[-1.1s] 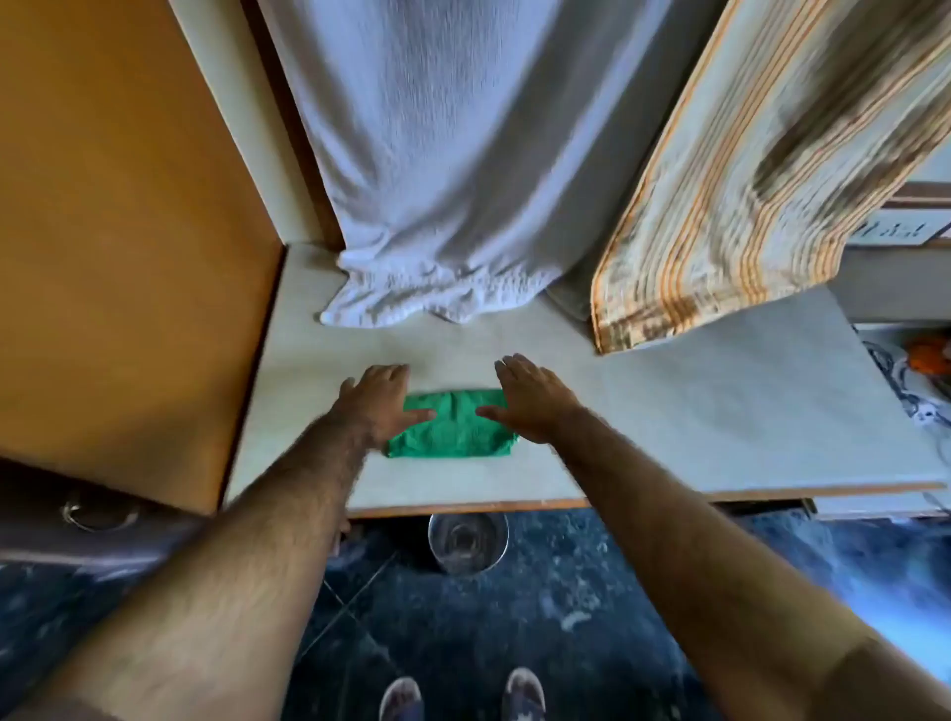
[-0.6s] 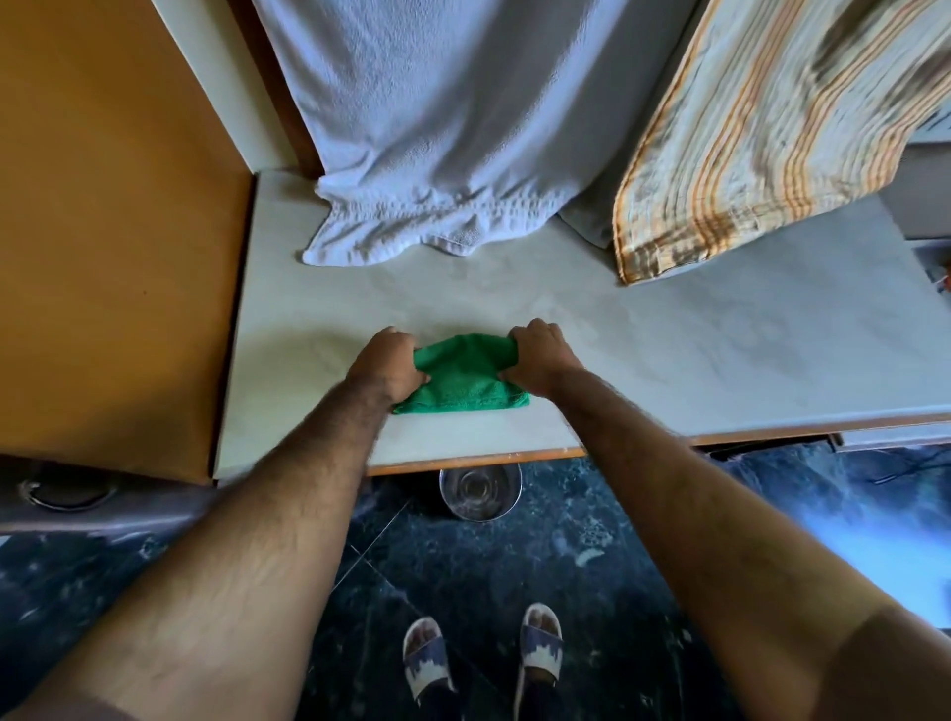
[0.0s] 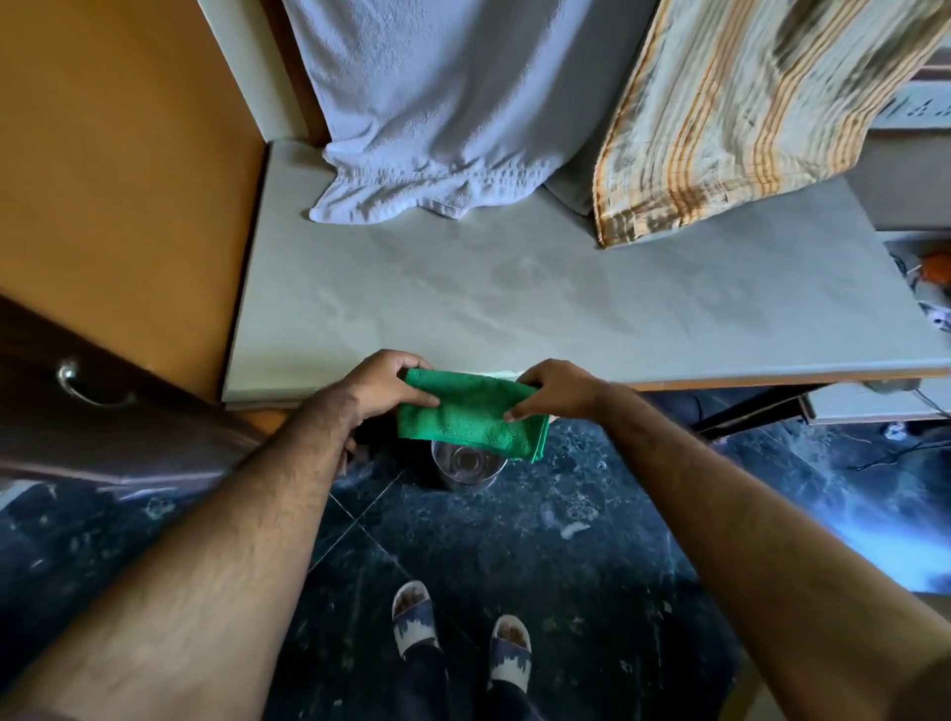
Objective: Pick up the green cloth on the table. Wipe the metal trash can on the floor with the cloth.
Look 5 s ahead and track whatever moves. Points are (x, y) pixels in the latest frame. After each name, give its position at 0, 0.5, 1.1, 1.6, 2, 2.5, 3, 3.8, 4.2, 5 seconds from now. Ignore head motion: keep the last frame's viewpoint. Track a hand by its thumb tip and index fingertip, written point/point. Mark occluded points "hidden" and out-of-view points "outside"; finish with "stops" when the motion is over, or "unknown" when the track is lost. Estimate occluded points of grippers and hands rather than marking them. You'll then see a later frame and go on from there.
folded green cloth: (471, 413) (457, 477) (412, 478) (415, 472) (427, 454) (450, 453) (472, 440) (469, 450) (461, 468) (455, 462)
perforated metal trash can: (468, 462) (468, 462) (468, 462) (463, 460) (456, 469) (462, 474) (471, 479) (477, 485) (478, 489) (473, 477)
left hand: (439, 406)/(437, 381) (443, 460)/(426, 444) (411, 462)/(423, 464) (414, 456)/(419, 457) (425, 434)/(422, 428) (452, 437)/(453, 440) (478, 418)/(481, 424) (476, 431)/(475, 426) (469, 453)/(464, 447) (460, 447)/(453, 439)
right hand: (509, 418)/(514, 408) (471, 486)/(469, 467) (417, 503)/(417, 472) (455, 478)/(457, 472) (460, 472)/(461, 465) (478, 473)/(471, 456) (497, 484)/(488, 466) (501, 481)/(498, 474) (507, 481)/(505, 471) (488, 467)/(489, 452)

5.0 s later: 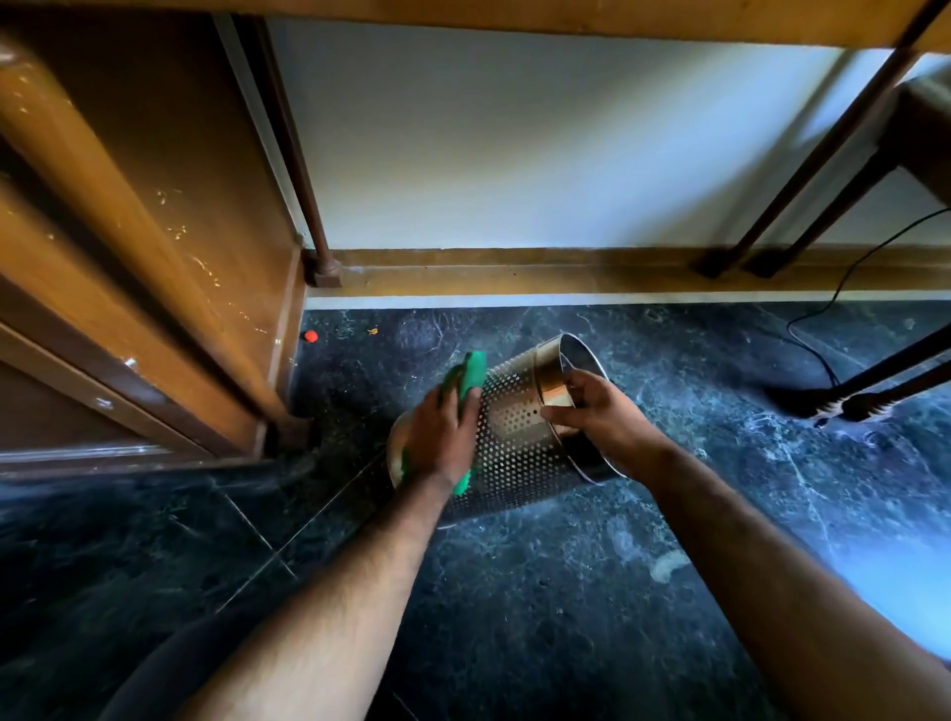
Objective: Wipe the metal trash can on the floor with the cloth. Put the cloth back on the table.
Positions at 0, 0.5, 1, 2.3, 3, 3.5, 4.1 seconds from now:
folded green cloth: (465, 421) (492, 372) (446, 445) (471, 399) (483, 352) (418, 403) (396, 340)
perforated metal trash can: (510, 434) (505, 452) (509, 461) (494, 447) (508, 422) (509, 408) (511, 395)
left hand: (474, 389)/(459, 386) (493, 325)/(495, 345) (449, 400)/(449, 421) (475, 368)/(470, 375) (495, 313)/(486, 310) (389, 368)/(420, 366) (348, 313)/(392, 311)
right hand: (540, 416)/(539, 388) (553, 446)/(535, 428) (539, 443)/(532, 425) (534, 455)/(526, 436) (504, 434)/(497, 410) (488, 451)/(478, 439) (434, 405)/(431, 332)

